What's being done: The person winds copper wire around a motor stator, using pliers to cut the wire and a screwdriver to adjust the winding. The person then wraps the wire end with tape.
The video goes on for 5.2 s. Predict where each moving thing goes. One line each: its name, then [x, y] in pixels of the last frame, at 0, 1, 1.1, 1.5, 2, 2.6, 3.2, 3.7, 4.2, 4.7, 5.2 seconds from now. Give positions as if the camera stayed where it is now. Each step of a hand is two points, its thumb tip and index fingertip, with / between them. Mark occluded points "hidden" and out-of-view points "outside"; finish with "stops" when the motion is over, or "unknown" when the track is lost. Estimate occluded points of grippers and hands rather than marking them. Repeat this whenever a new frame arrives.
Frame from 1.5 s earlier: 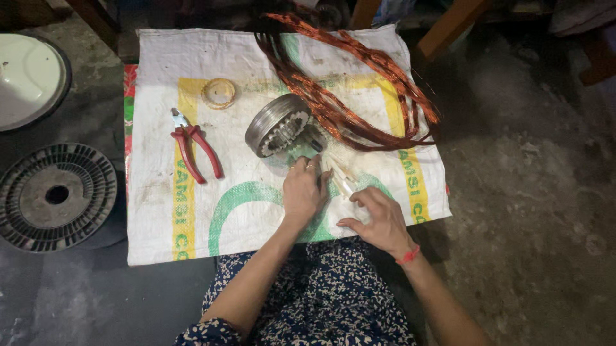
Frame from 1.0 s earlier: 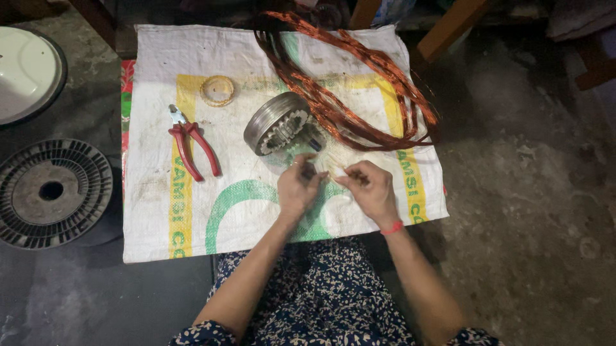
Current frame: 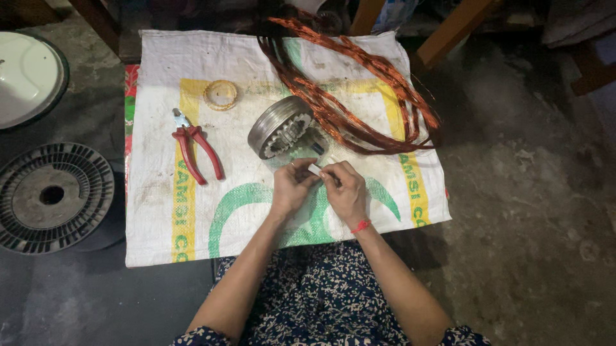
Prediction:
left hand: [317, 177]/[316, 161] [307, 163]/[305, 158] [307, 164]/[301, 160] [305, 163]/[304, 163] [304, 164]/[304, 162] [303, 164]/[305, 160] [306, 167]/[306, 157] [310, 166]/[313, 165] stops
right hand: [322, 174]/[324, 171] [332, 172]/[340, 166] [330, 171]/[337, 166] [327, 170]/[332, 163] [343, 164]/[345, 153] [334, 162]/[337, 161] [318, 166]/[322, 164] [320, 167]/[321, 169] [352, 165]/[350, 159] [348, 172]/[354, 169] [340, 169]/[337, 164]

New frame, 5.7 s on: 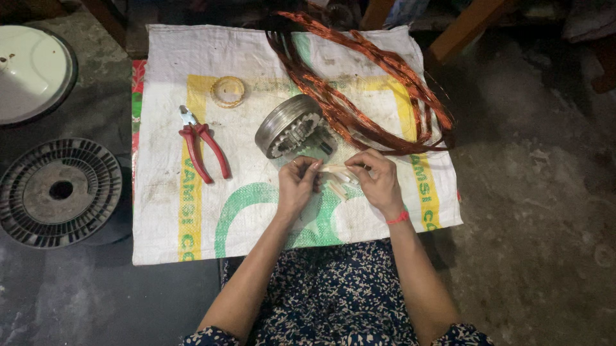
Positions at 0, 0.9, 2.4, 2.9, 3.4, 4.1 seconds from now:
right hand: [352, 168]/[349, 164] [334, 164]/[336, 158] [354, 165]/[360, 162] [351, 162]/[352, 153] [346, 161]/[347, 156] [328, 168]/[328, 160]

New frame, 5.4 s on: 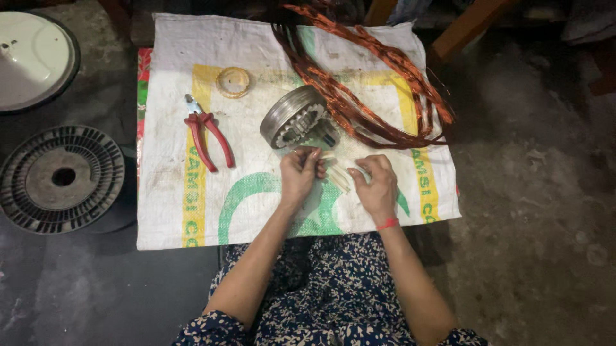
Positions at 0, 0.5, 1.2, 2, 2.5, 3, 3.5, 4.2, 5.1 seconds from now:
right hand: [351, 170]/[358, 162] [340, 156]/[341, 152] [332, 159]/[342, 147] [330, 162]/[333, 153] [346, 191]/[351, 167] [348, 154]/[346, 146] [332, 157]/[341, 148] [327, 156]/[332, 150] [323, 162]/[328, 143]

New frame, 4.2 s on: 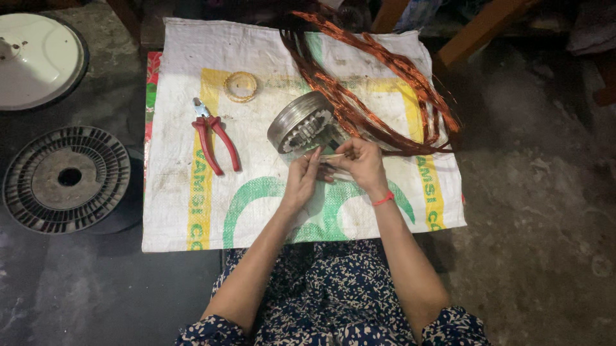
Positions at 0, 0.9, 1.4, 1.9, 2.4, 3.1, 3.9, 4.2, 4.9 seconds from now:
right hand: [332, 160]/[337, 154] [328, 166]/[334, 147] [336, 159]/[338, 151] [338, 160]/[337, 158] [340, 158]/[338, 152] [347, 168]/[354, 159] [347, 157]/[350, 155] [338, 156]/[344, 150] [339, 157]/[337, 150]

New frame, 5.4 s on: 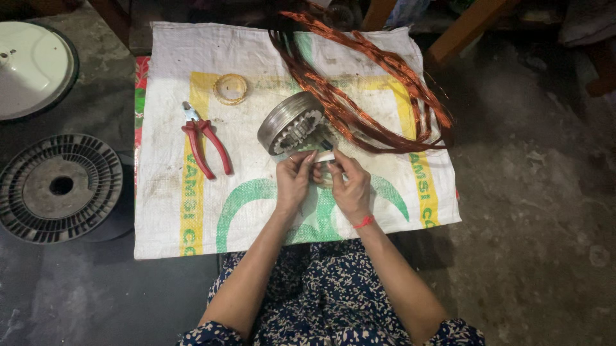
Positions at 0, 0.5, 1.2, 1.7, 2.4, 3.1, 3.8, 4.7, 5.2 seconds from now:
right hand: [330, 164]/[335, 149] [335, 159]/[335, 148] [333, 162]/[334, 154] [334, 160]/[335, 154] [397, 139]/[373, 138] [376, 176]/[380, 173] [352, 153]/[348, 147] [342, 157]/[335, 151] [336, 156]/[340, 152]

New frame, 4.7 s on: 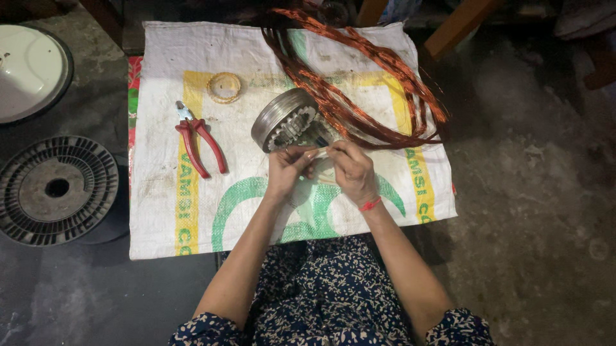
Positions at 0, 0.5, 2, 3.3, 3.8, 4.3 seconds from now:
right hand: [337, 155]/[329, 150] [331, 155]/[335, 150] [340, 148]/[339, 140] [339, 153]/[335, 147] [329, 157]/[326, 149] [337, 155]/[333, 144]

